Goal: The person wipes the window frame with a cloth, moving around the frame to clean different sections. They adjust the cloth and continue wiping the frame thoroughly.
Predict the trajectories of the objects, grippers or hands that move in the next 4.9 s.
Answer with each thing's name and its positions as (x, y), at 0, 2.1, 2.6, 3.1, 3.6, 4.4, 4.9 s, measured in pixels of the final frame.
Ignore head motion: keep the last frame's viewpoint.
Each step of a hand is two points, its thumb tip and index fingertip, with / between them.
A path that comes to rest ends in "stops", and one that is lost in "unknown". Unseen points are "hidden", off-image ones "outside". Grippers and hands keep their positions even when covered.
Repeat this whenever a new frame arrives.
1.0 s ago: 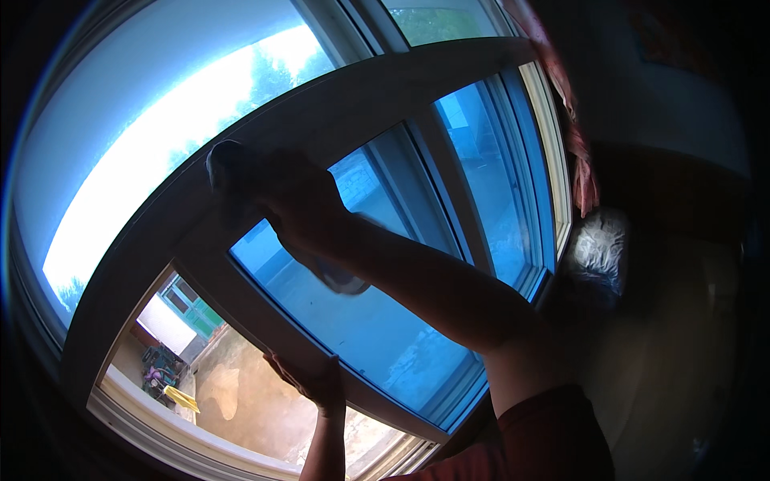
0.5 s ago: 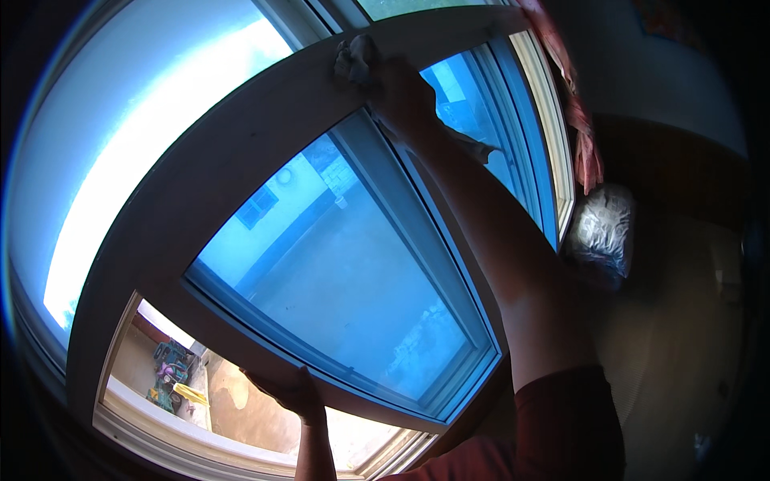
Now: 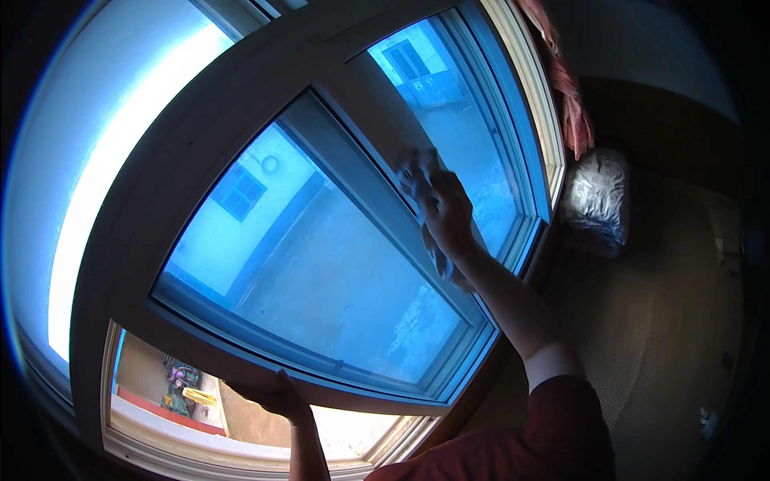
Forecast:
grey-white cleaning cloth: (421, 192) (467, 266) (430, 202) (366, 119) (384, 134) (248, 263) (218, 307)
left hand: (278, 369)/(227, 383) (282, 364)/(231, 382) (282, 370)/(230, 392) (287, 361)/(232, 381) (291, 361)/(233, 382) stops
right hand: (417, 188)/(419, 176) (463, 249)/(469, 243) (428, 213)/(433, 205) (362, 119)/(367, 103) (381, 129)/(381, 117) (225, 237)/(215, 229) (200, 305)/(194, 291)

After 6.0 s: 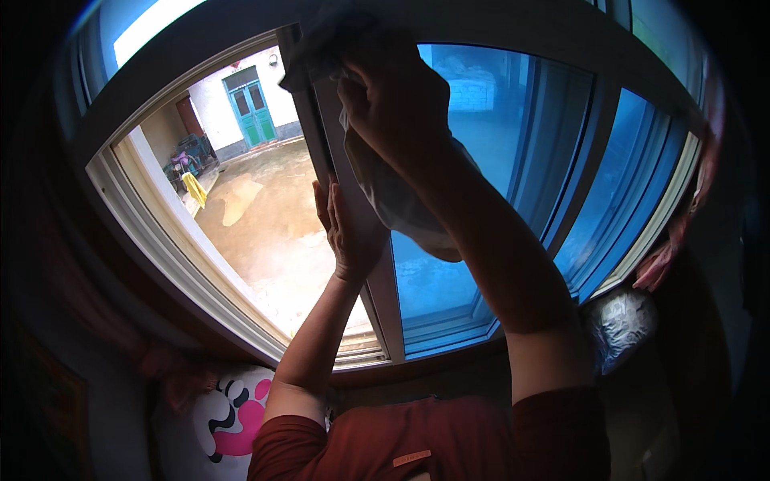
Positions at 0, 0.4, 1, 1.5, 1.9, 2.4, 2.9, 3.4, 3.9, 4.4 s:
grey-white cleaning cloth: (361, 150) (381, 221) (328, 145) (508, 99) (611, 104) (598, 109) (556, 91) (594, 103) (616, 110) (540, 81)
left hand: (383, 209)/(336, 183) (370, 213)/(339, 184) (362, 221)/(341, 197) unknown
right hand: (341, 81)/(349, 62) (384, 232)/(379, 220) (312, 133)/(304, 122) (509, 45)/(516, 33) (605, 53)/(608, 41) (582, 38)/(576, 30) (500, 2)/(504, 4) (553, 19)/(560, 24) (600, 38)/(602, 44) (491, 2)/(492, 3)

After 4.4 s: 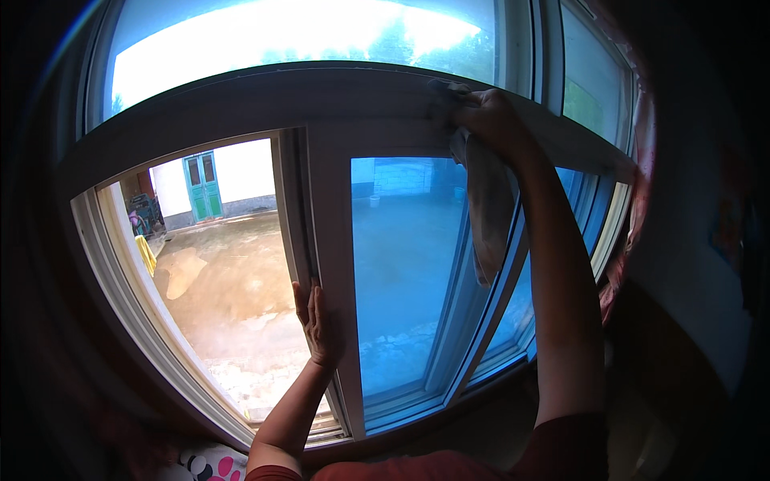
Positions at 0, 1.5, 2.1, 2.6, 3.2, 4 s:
grey-white cleaning cloth: (484, 180) (478, 326) (506, 346) (558, 248) (536, 125) (567, 192)
left hand: (330, 308)/(318, 287) (315, 308)/(305, 288) (324, 302)/(288, 280) (318, 307)/(290, 285) stops
right hand: (451, 115)/(450, 112) (490, 270)/(469, 264) (516, 306)/(495, 309) (576, 206)/(564, 191) (541, 137)/(542, 125) (583, 155)/(584, 152)

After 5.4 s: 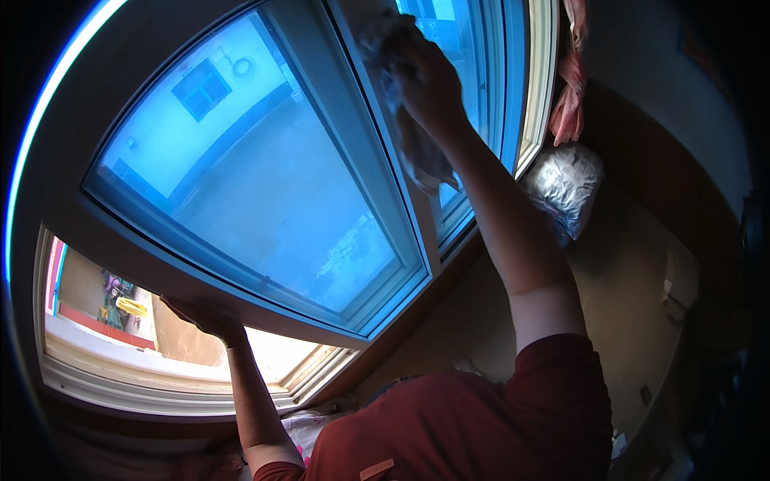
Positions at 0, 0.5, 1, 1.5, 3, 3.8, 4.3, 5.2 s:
grey-white cleaning cloth: (403, 102) (403, 193) (392, 173) (372, 129) (300, 80) (375, 247) (387, 243) (336, 296)
left hand: (198, 286)/(162, 286) (202, 283)/(165, 289) (207, 286)/(162, 298) (207, 278)/(163, 293) (218, 279)/(175, 289) (214, 281)/(168, 292) (214, 280)/(168, 292) (274, 313)/(271, 303)
right hand: (394, 67)/(392, 56) (406, 193)/(401, 185) (387, 178)/(383, 180) (371, 114)/(367, 96) (286, 49)/(285, 43) (382, 214)/(370, 205) (405, 196)/(376, 194) (394, 210)/(377, 206)

